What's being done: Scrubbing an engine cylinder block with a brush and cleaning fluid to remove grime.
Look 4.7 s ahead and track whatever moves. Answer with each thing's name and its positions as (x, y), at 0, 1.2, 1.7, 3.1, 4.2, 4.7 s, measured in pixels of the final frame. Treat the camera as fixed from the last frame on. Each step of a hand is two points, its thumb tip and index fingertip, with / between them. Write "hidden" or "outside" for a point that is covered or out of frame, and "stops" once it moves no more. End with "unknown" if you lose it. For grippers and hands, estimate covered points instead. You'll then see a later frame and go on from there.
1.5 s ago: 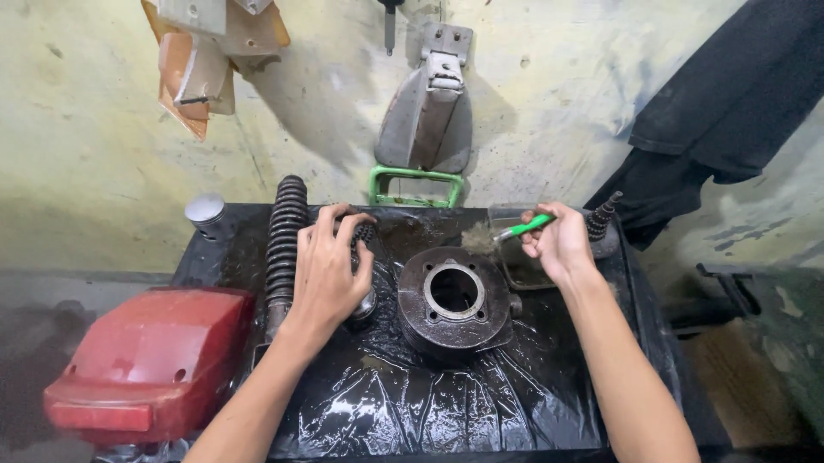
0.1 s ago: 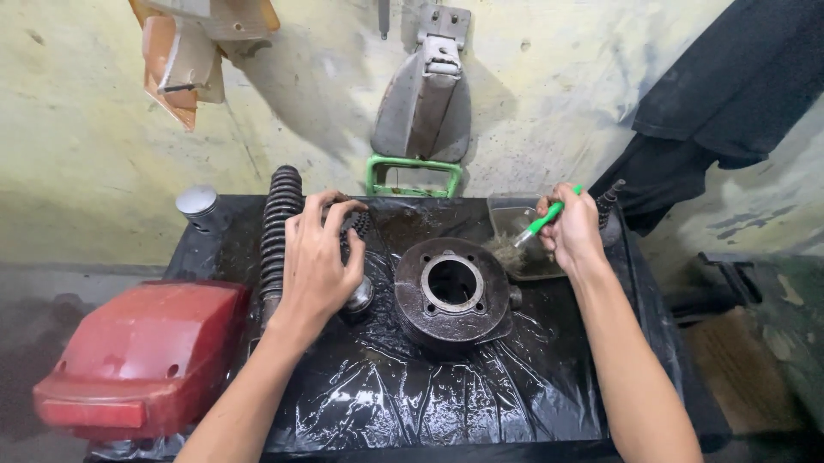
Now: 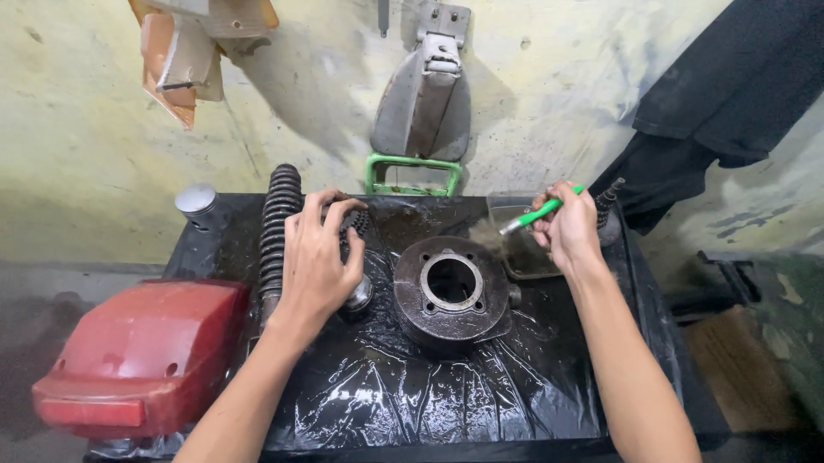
green-handled paintbrush: (525, 220) (523, 222) (534, 227) (495, 220) (495, 218) (482, 221)
right hand: (549, 188)/(553, 190) (547, 188)/(553, 189) (554, 189)/(557, 189) (521, 183)/(518, 193) (526, 184)/(524, 194) (515, 187)/(512, 197)

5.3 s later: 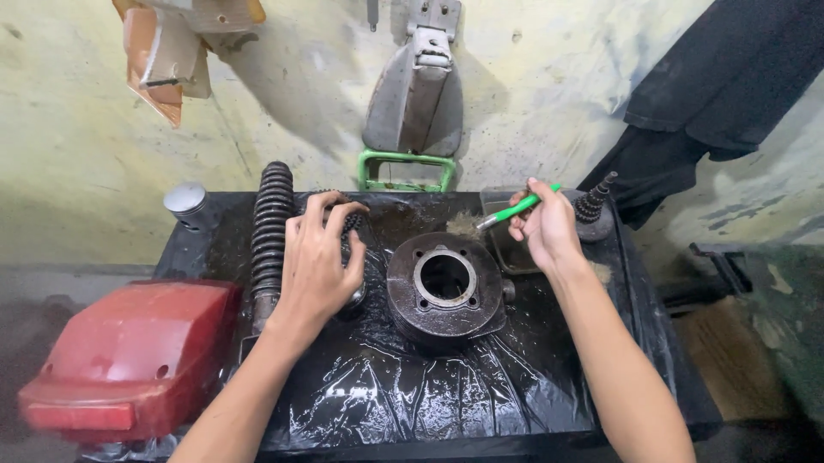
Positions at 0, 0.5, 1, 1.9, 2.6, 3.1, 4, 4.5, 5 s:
left hand: (351, 235)/(363, 209) (350, 235)/(362, 209) (350, 234)/(362, 209) (380, 262)/(380, 198) (372, 273)/(382, 250) stops

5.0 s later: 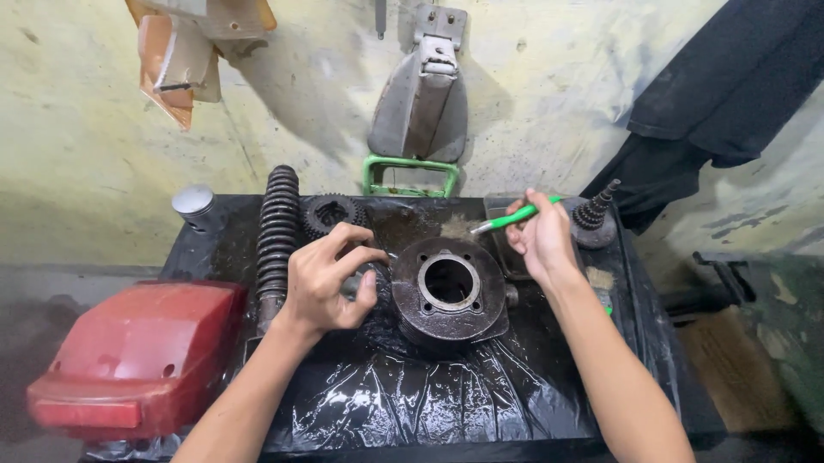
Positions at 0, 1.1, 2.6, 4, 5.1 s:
green-handled paintbrush: (501, 221) (512, 221) (525, 218) (500, 393) (567, 264)
right hand: (531, 190)/(526, 198) (541, 188)/(539, 195) (568, 190)/(563, 186) (555, 412)/(570, 406) (629, 234)/(630, 232)

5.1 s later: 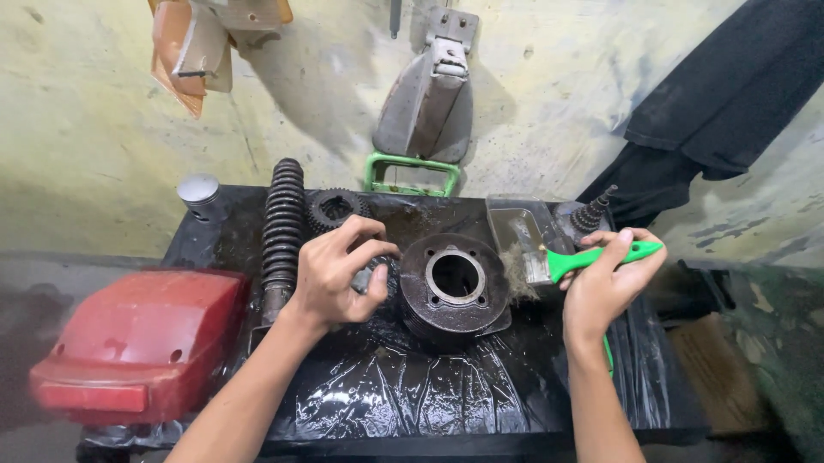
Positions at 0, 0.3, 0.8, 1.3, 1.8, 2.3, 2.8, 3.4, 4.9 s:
green-handled paintbrush: (569, 262) (567, 267) (525, 258) (560, 310) (566, 315) (564, 306) (560, 312) (526, 256) (528, 385)
left hand: (387, 265)/(396, 253) (381, 263)/(391, 250) (384, 263)/(395, 252) (383, 262)/(393, 251) (384, 265)/(395, 253) (389, 269)/(398, 256) (398, 276)/(410, 256) stops
right hand: (630, 235)/(631, 233) (609, 251)/(625, 258) (544, 273)/(530, 259) (581, 332)/(576, 309) (583, 333)/(576, 315) (585, 323)/(577, 304) (577, 335)/(574, 316) (542, 270)/(539, 256) (545, 403)/(535, 393)

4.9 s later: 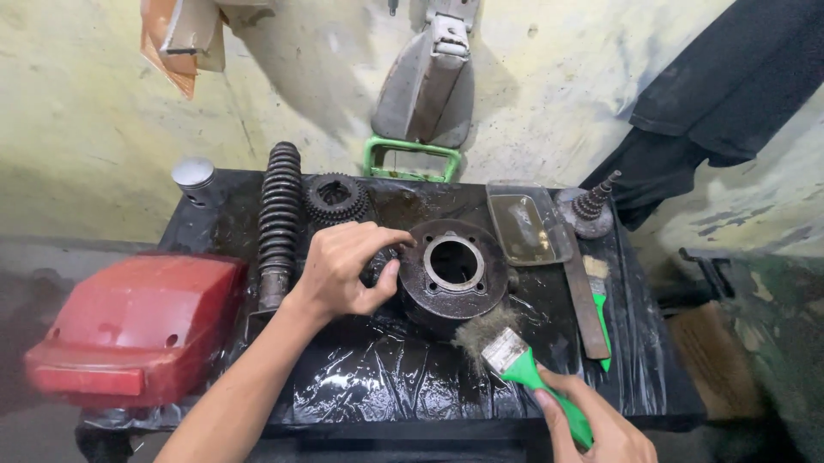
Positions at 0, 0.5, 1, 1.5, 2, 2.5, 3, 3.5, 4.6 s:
green-handled paintbrush: (525, 372) (460, 368) (536, 366) (550, 311) (557, 280) (567, 244) (526, 201) (571, 250) (577, 284)
left hand: (395, 260)/(408, 242) (396, 258)/(407, 241) (396, 261)/(409, 239) (416, 262)/(428, 215) (410, 261)/(424, 215) (408, 273)/(414, 225) (428, 311)/(427, 237) (419, 261)/(427, 207) (416, 280)/(433, 216)
right hand: (542, 390)/(533, 380) (475, 387)/(469, 364) (556, 385)/(552, 361) (502, 339)/(526, 348) (501, 307)/(532, 316) (515, 267)/(540, 271) (496, 239)/(517, 230) (500, 295)/(520, 264) (492, 338)/(546, 282)

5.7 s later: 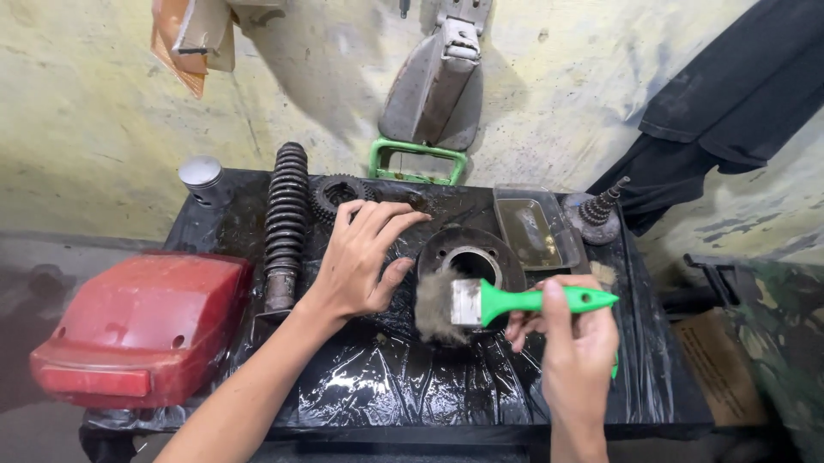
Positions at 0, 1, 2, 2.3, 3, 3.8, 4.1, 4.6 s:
green-handled paintbrush: (502, 302) (608, 281) (521, 245) (576, 268) (456, 363) (497, 401) (451, 376) (469, 399)
left hand: (407, 262)/(423, 218) (412, 264)/(426, 222) (414, 261)/(423, 218) (409, 259)/(423, 221) (413, 258)/(424, 242) stops
right hand: (550, 286)/(546, 291) (675, 274)/(683, 280) (571, 236)/(575, 237) (625, 256)/(643, 258) (482, 396)/(485, 391) (519, 443)/(522, 435) (445, 425)/(448, 418) (455, 446)/(451, 457)

